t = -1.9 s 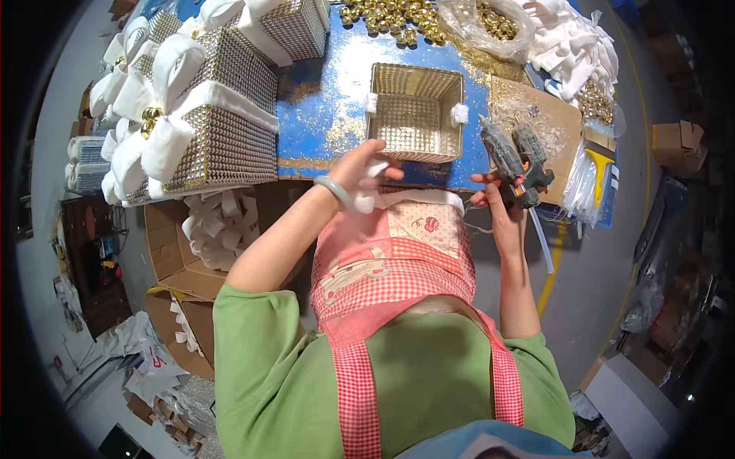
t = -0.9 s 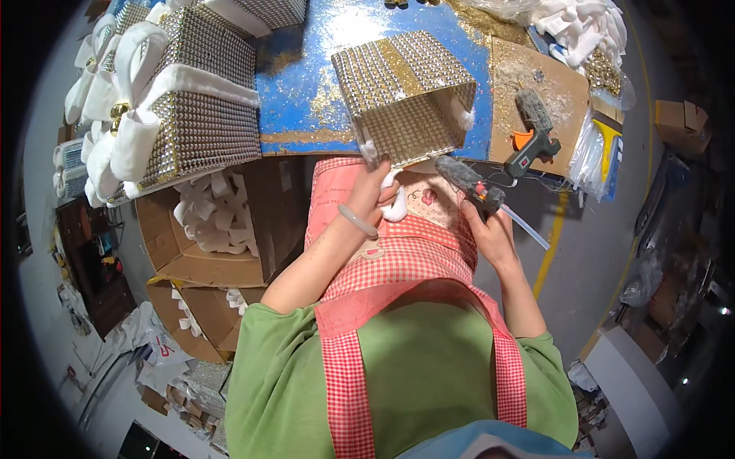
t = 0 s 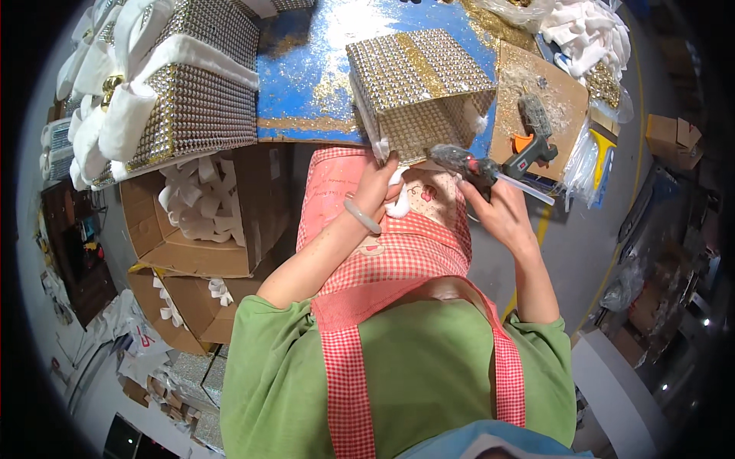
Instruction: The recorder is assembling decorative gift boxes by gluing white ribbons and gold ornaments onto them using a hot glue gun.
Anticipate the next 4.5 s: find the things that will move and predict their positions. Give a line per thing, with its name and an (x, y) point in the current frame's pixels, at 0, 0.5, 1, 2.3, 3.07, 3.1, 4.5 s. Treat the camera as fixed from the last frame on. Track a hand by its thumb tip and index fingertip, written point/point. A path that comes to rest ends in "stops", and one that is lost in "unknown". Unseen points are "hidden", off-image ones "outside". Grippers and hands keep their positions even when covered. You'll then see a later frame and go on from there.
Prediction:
gold studded gift box: (421, 94) (407, 64) (405, 60) (405, 60) (404, 59) (405, 58) (401, 75)
white ribbon strip: (399, 201) (376, 175) (416, 168) (428, 144) (419, 158) (419, 158) (385, 99)
small glue gun with red switch: (465, 166) (506, 152) (462, 133) (465, 78) (417, 61) (417, 61) (540, 153)
left hand: (396, 155)/(401, 159) (373, 105)/(401, 127) (400, 136)/(421, 118) (421, 139)/(419, 130) (417, 114)/(411, 105) (418, 113)/(413, 104) (396, 24)/(399, 12)
right hand: (466, 189)/(474, 179) (496, 177)/(486, 169) (426, 161)/(434, 144) (439, 107)/(454, 94) (430, 88)/(432, 67) (431, 87)/(433, 67) (515, 159)/(518, 156)

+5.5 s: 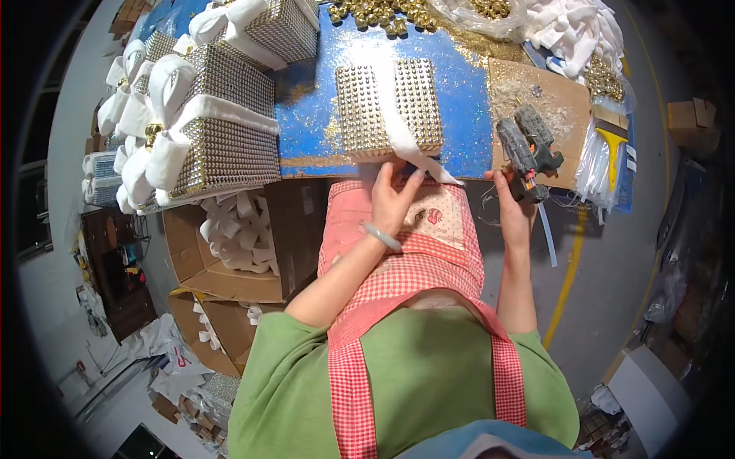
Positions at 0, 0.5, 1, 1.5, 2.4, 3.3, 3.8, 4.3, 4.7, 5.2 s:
white ribbon strip: (397, 129) (408, 176) (408, 144) (394, 145) outside outside outside (373, 28) (398, 145) (400, 125)
small glue gun with red switch: (519, 158) (493, 153) (444, 159) (452, 193) (492, 70) (446, 42) (428, 66) (465, 76) (485, 117) (462, 109)
left hand: (416, 171)/(412, 167) (425, 198)/(423, 215) (390, 180)/(397, 176) (404, 165)/(413, 163) outside outside outside (381, 51)/(394, 44) (410, 209)/(414, 213) (386, 193)/(383, 183)
right hand: (499, 173)/(498, 170) (468, 175)/(467, 171) (420, 187)/(432, 175) (434, 204)/(440, 191) (481, 113)/(485, 83) (440, 73)/(454, 63) (425, 88)/(442, 83) (455, 92)/(459, 102) (472, 134)/(469, 131) (446, 130)/(459, 117)

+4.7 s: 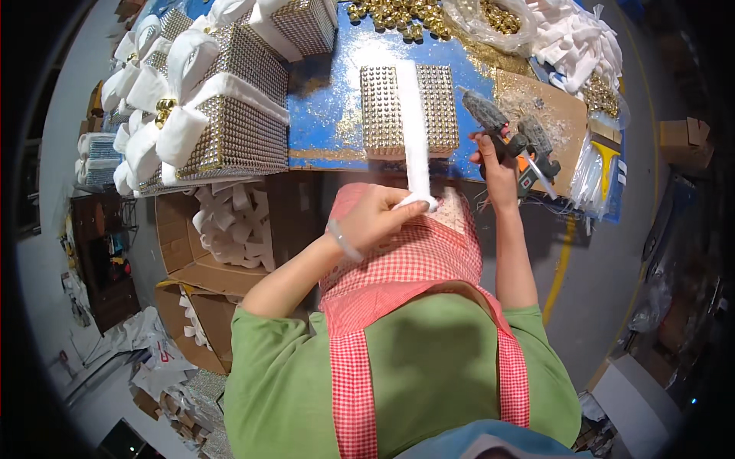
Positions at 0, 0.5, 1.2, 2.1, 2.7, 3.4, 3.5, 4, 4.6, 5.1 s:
white ribbon strip: (415, 143) (414, 125) (412, 125) (411, 129) (415, 128) (430, 39) (433, 38) (440, 31) (427, 115) (417, 122)
small glue gun with red switch: (494, 124) (472, 115) (497, 146) (482, 83) (520, 122) (510, 105) (502, 102) (481, 80) (515, 118) (478, 119)
left hand: (423, 205)/(425, 210) (396, 190)/(393, 180) (402, 195)/(411, 172) (376, 82)/(363, 85) (420, 178)/(419, 175) (437, 8)/(428, 13) outside/(434, 7) outside (433, 144)/(430, 149) (409, 177)/(401, 180)
right hand: (481, 138)/(477, 136) (457, 134)/(468, 122) (481, 152)/(477, 142) (468, 94)/(466, 99) (504, 127)/(495, 123) (496, 132)/(510, 117) (489, 129)/(507, 118) (472, 102)/(489, 96) (504, 133)/(495, 129) (459, 137)/(474, 123)

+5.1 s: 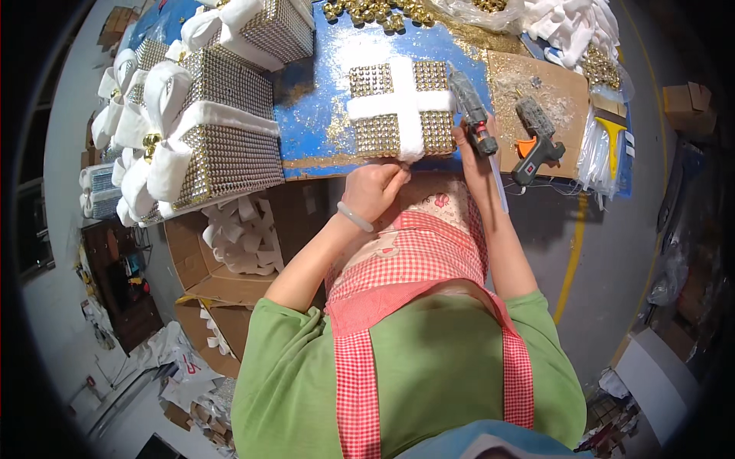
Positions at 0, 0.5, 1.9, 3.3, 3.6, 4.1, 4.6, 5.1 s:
white ribbon strip: (408, 117) (407, 123) (405, 118) (424, 53) (429, 101) (429, 101) (424, 104) (409, 43)
small glue gun with red switch: (471, 108) (474, 127) (473, 70) (525, 116) (510, 112) (532, 117) (526, 125) (491, 104)
left hand: (404, 175)/(398, 180) (395, 197)/(390, 193) (368, 89)/(356, 105) (406, 52)/(409, 35) (404, 33)/(413, 30) (408, 160)/(429, 146) (408, 138)/(417, 128) (387, 18)/(397, 23)
right hand: (452, 129)/(467, 112) (450, 140)/(468, 121) (458, 87)/(467, 84) (507, 154)/(498, 121) (486, 149)/(493, 119) (517, 145)/(503, 126) (511, 150)/(498, 133) (473, 139)/(481, 125)

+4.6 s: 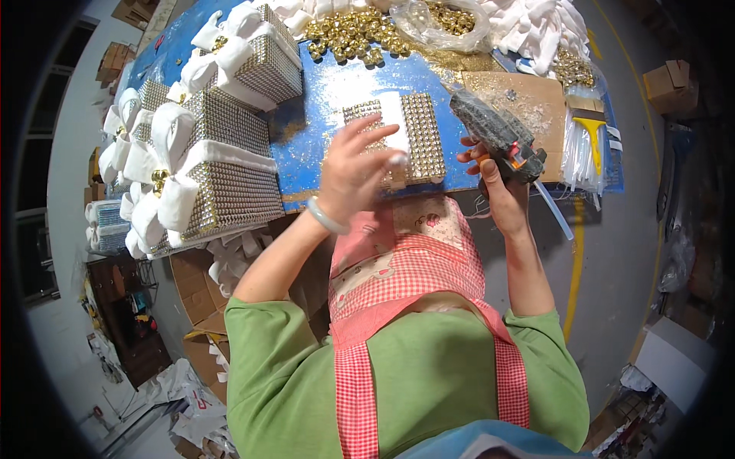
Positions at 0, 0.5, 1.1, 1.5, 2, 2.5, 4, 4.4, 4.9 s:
white ribbon strip: (394, 129) (378, 78) (375, 75) (372, 72) (373, 71) (376, 66) (395, 138) stops
small glue gun with red switch: (496, 135) (460, 121) (431, 123) (443, 116) (437, 94) (429, 108) (451, 140) (458, 137) (458, 134)
left hand: (392, 162)/(399, 153) (361, 57)/(372, 59) (364, 54)/(376, 62) (362, 52)/(371, 52) (374, 44)/(363, 37) (377, 46)/(368, 39) (396, 176)/(401, 187) (410, 182)/(419, 188) (399, 180)/(398, 141)
right hand: (483, 160)/(472, 147) (446, 155)/(454, 142) (424, 155)/(439, 141) (429, 148)/(445, 137) (430, 124)/(445, 115) (423, 127)/(440, 126) (439, 158)/(437, 149) (447, 151)/(439, 145) (446, 149)/(438, 142)

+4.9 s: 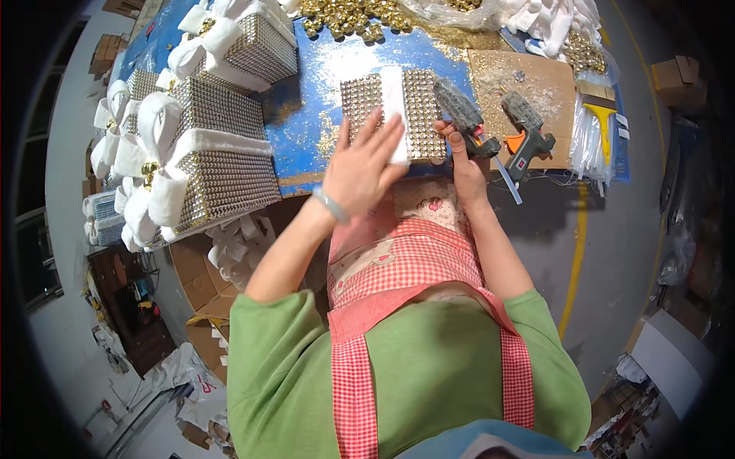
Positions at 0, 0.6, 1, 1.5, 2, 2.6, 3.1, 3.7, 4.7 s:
white ribbon strip: (394, 112) (388, 129) (383, 105) (383, 94) (393, 107) stops
small glue gun with red switch: (464, 117) (482, 80) (477, 107) (451, 116) (534, 132) (569, 124) (575, 109) (568, 116) (568, 116)
left hand: (400, 164)/(400, 123) (320, 86)/(351, 87) (384, 135)/(367, 116) (379, 127)/(369, 124) (320, 130)/(317, 114) (311, 136)/(314, 123) (329, 126)/(328, 117) (338, 130)/(335, 122) (259, 410)/(387, 427)
right hand: (452, 132)/(443, 124) (478, 84)/(454, 91) (473, 116)/(446, 122) (428, 137)/(441, 129) (508, 150)/(510, 145) (571, 144)/(575, 125) (578, 125)/(577, 122) (532, 149)/(539, 160) (519, 139)/(518, 140)

